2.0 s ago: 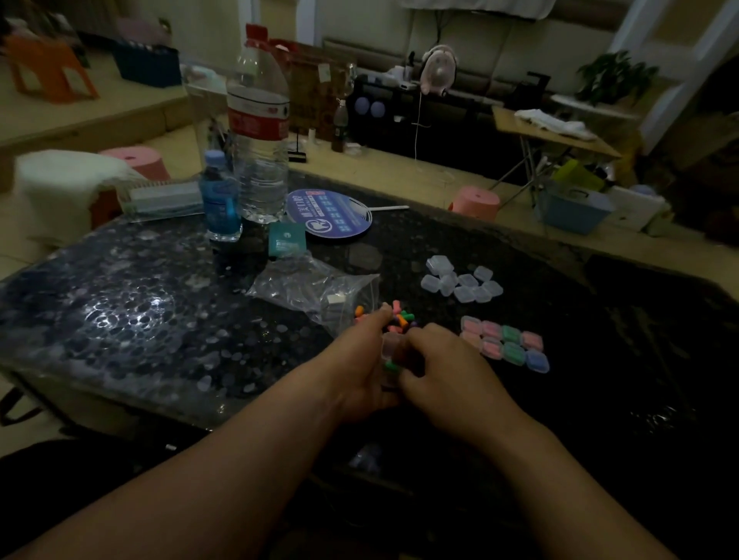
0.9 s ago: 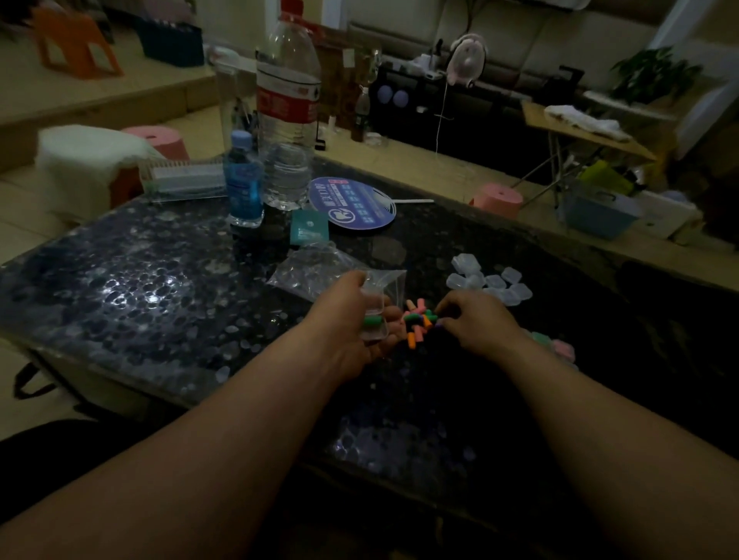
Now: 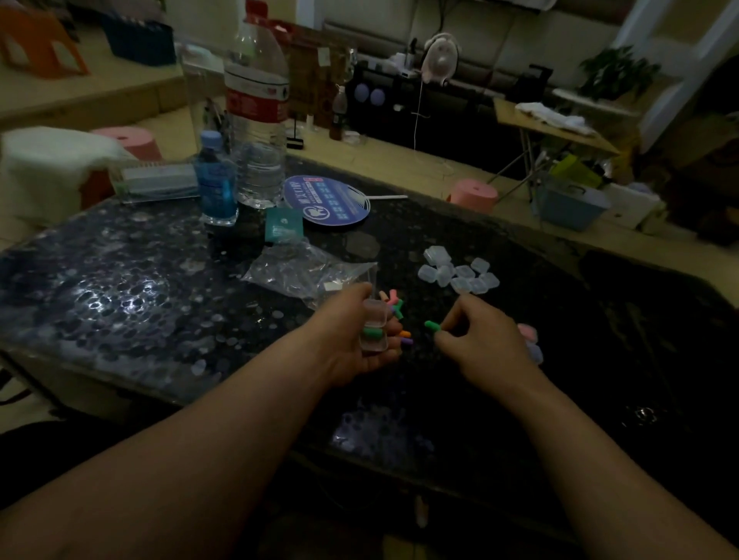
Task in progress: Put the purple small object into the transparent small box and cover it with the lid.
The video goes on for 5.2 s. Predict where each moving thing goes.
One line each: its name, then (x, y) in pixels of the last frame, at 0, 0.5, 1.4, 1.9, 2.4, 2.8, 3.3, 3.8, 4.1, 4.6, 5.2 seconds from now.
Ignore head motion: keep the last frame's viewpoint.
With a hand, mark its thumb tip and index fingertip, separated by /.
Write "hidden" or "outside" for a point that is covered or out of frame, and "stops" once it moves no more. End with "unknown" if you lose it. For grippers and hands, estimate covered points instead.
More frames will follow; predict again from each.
small transparent lidded box: (373, 336) (389, 355) (396, 353) (401, 335) (414, 363) (442, 359) (472, 356) (463, 353) (467, 352) (467, 352) hidden
small transparent lidded box: (445, 275) (445, 275) (445, 275) (445, 275) (445, 275) (445, 275) (445, 275) (445, 275) (445, 275) (447, 276) (446, 293)
green foam earplug: (372, 333) (384, 351) (395, 350) (399, 334) (428, 342) (449, 347) (472, 353) (469, 350) (467, 348) (467, 348) hidden
green foam earplug: (432, 327) (396, 351) (395, 358) (401, 339) (431, 347) (451, 353) (473, 359) (469, 357) (467, 355) (467, 355) hidden
left hand: (372, 291)/(402, 317) (389, 305)/(411, 326) (395, 295)/(423, 325) (410, 326)/(423, 320) (420, 363)/(438, 347) (449, 368)/(461, 370) (435, 336)/(438, 333) (421, 321)/(425, 316) (376, 263)/(404, 280) (383, 275)/(390, 274) (425, 289)/(428, 302)
right hand: (441, 336)/(449, 333) (403, 354)/(403, 347) (390, 381)/(400, 313) (411, 348)/(411, 335) (399, 372)/(403, 343) (439, 371)/(450, 363) (461, 356)/(486, 364) (467, 342)/(488, 358) (485, 317)/(493, 316) (438, 289)/(452, 269) (429, 300)/(443, 278)

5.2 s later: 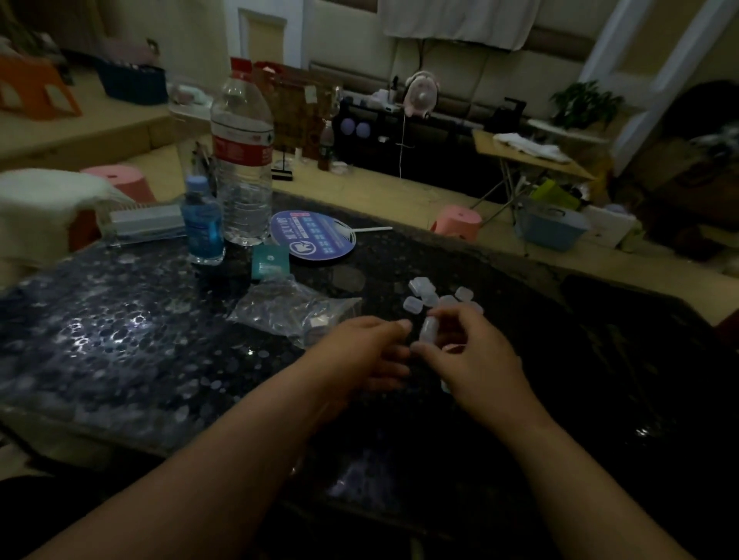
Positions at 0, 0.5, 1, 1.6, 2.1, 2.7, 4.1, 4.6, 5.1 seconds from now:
small transparent lidded box: (428, 331) (409, 357) (429, 369) (427, 386) (428, 393) (433, 381) (334, 385) (345, 383) (361, 395)
green foam earplug: hidden hidden hidden hidden hidden hidden hidden (405, 348) (364, 391)
left hand: (408, 328)/(412, 340) (423, 369)/(424, 341) (438, 390)/(433, 368) (431, 391)/(435, 378) (424, 399)/(439, 385) (411, 379)/(421, 367) (340, 346)/(357, 378) (352, 346)/(373, 369) (364, 347)/(390, 359)
right hand: (412, 339)/(425, 316) (440, 367)/(433, 360) (434, 355)/(416, 366) (420, 378)/(417, 381) (418, 381)/(432, 386) (440, 374)/(428, 377) (391, 345)/(391, 349) (410, 351)/(413, 352) (372, 391)/(373, 390)

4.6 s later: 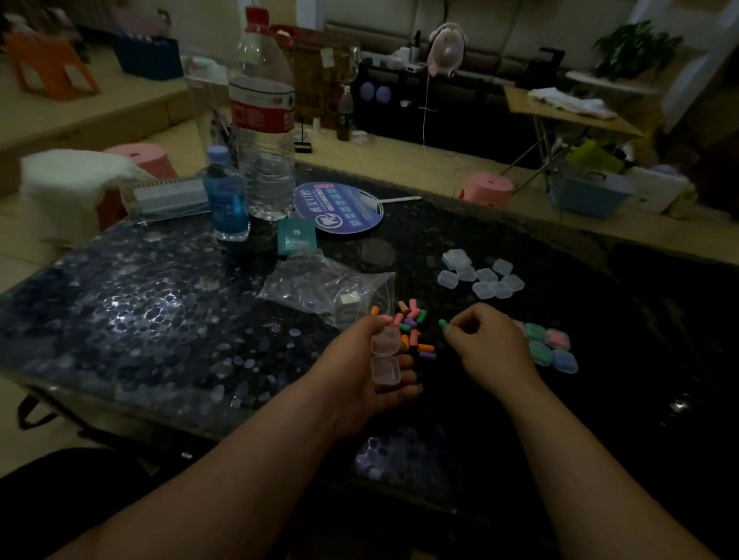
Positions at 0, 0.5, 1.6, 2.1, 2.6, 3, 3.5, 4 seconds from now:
small transparent lidded box: (386, 363) (402, 374) (368, 362) (373, 362) (412, 371) (409, 366) (412, 362) (428, 361)
green foam earplug: (443, 324) (405, 371) (367, 363) (372, 361) (410, 369) (405, 363) (411, 361) (428, 359)
green foam earplug: (405, 329) (405, 329) hidden (420, 331) (438, 350) (415, 367) (412, 371) (428, 365)
left hand: (389, 323)/(413, 347) (402, 324)/(429, 336) (356, 321)/(390, 342) (365, 319)/(396, 340) (404, 322)/(437, 344) (401, 314)/(430, 334) (405, 310)/(436, 329) (431, 355)/(451, 342)
right hand: (449, 327)/(452, 329) (412, 370)/(414, 369) (407, 331)/(399, 321) (428, 328)/(422, 327) (440, 346)/(440, 340) (419, 365)/(419, 359) (421, 374)/(439, 309) (429, 377)/(431, 351)

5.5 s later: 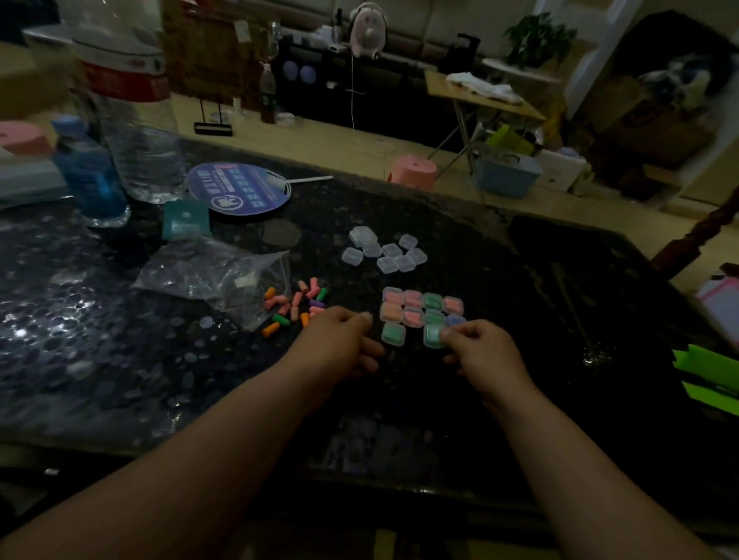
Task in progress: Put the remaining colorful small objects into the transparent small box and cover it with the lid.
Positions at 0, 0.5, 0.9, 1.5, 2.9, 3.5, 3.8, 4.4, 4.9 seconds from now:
small transparent lidded box: (434, 335) (413, 340) stops
small transparent lidded box: (352, 256) (352, 256) (352, 256) (352, 256) (354, 309) (351, 311) (363, 331) (355, 338) (357, 334)
green foam earplug: (434, 331) (413, 336) stops
green foam earplug: (433, 339) (412, 344) stops
left hand: (368, 315)/(375, 328) (354, 312)/(364, 322) (339, 272)/(365, 298) (285, 232)/(294, 214) (344, 294)/(354, 299) (332, 295)/(340, 310) (356, 327)/(357, 324) (349, 340)/(352, 328) (348, 344)/(357, 331)
right hand: (442, 332)/(444, 340) (420, 333)/(427, 344) (458, 319)/(452, 333) (385, 259)/(378, 248) (366, 305)/(348, 302) (337, 316)/(334, 295) (349, 307)/(347, 320) (345, 325)/(345, 327) (346, 327)/(348, 332)

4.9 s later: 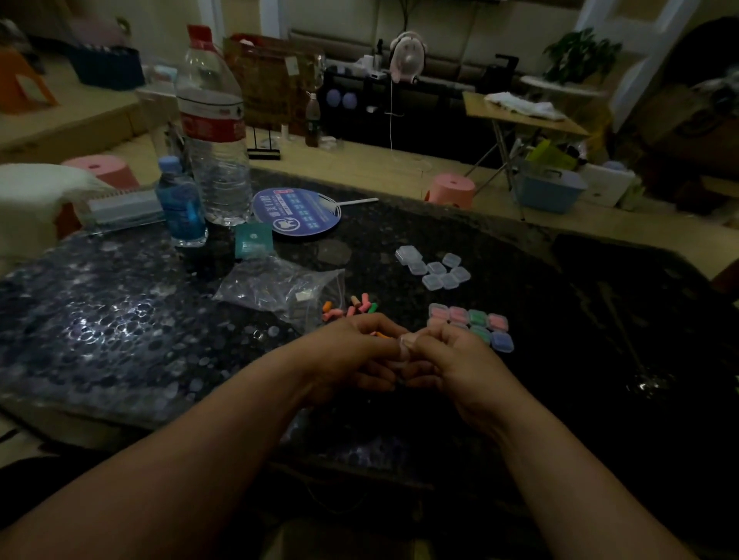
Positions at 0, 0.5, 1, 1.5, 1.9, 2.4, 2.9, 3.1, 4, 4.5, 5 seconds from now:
small transparent lidded box: (405, 349) (395, 358) (392, 373) (365, 392) (330, 357) (340, 363) (355, 366) (366, 366) (351, 375) (349, 371) (364, 366)
pink foam earplug: hidden hidden (371, 335) (371, 335) (371, 335) (370, 330) (376, 336) (363, 358) (343, 372) (341, 368) (353, 364)
pink foam earplug: hidden hidden (372, 327) (372, 327) (372, 327) (372, 327) (372, 327) (372, 327) (374, 327) (372, 324) (363, 360)
left hand: (405, 357)/(412, 345) (407, 363)/(412, 357) (395, 389)/(404, 388) (373, 356)/(381, 380) (323, 325)/(350, 339) (326, 327)/(349, 343) (343, 325)/(374, 341) (355, 321)/(385, 337) (332, 322)/(363, 349) (327, 320)/(363, 348) (346, 312)/(378, 338)
right hand: (402, 341)/(404, 346) (397, 354)/(399, 362) (405, 375)/(396, 369) (377, 364)/(366, 364) (382, 328)/(385, 325) (374, 328)/(381, 331) (377, 334)/(382, 333) (368, 359)/(371, 359) (377, 323)/(383, 320) (377, 322)/(381, 327) (370, 359)/(370, 359)

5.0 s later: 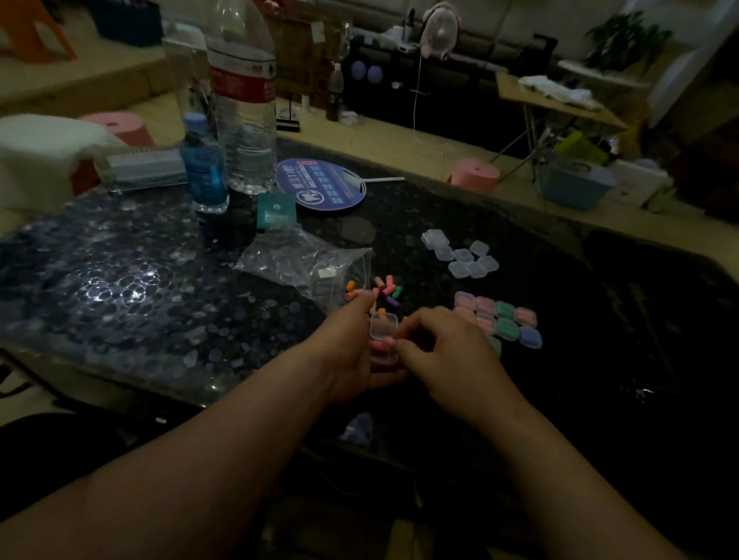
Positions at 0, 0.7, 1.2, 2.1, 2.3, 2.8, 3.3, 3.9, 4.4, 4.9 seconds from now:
small transparent lidded box: (383, 348) (384, 345) (387, 343) (401, 333) (412, 336) (508, 346) (505, 352) (509, 354) stops
pink foam earplug: (378, 345) (382, 343) (385, 342) (402, 330) (435, 334) (512, 344) (510, 348) (514, 350) (517, 351) hidden
pink foam earplug: (389, 342) (383, 352) (386, 348) (403, 337) (436, 341) (512, 350) (510, 354) (513, 356) (516, 358) hidden
left hand: (375, 291)/(404, 320) (374, 287)/(401, 323) (387, 298)/(406, 317) (407, 331)/(422, 332) (418, 337)/(428, 340) (472, 328)/(482, 337) (466, 328)/(470, 333) (443, 294)/(458, 286) (399, 244)/(408, 245) (394, 257)/(395, 247)
right hand: (398, 342)/(398, 341) (404, 333)/(418, 306) (386, 358)/(391, 330) (405, 356)/(407, 320) (417, 351)/(421, 331) (512, 342)/(530, 347) (507, 355)/(525, 354) (508, 328)/(517, 320) (460, 265)/(466, 263) (453, 272)/(458, 269)

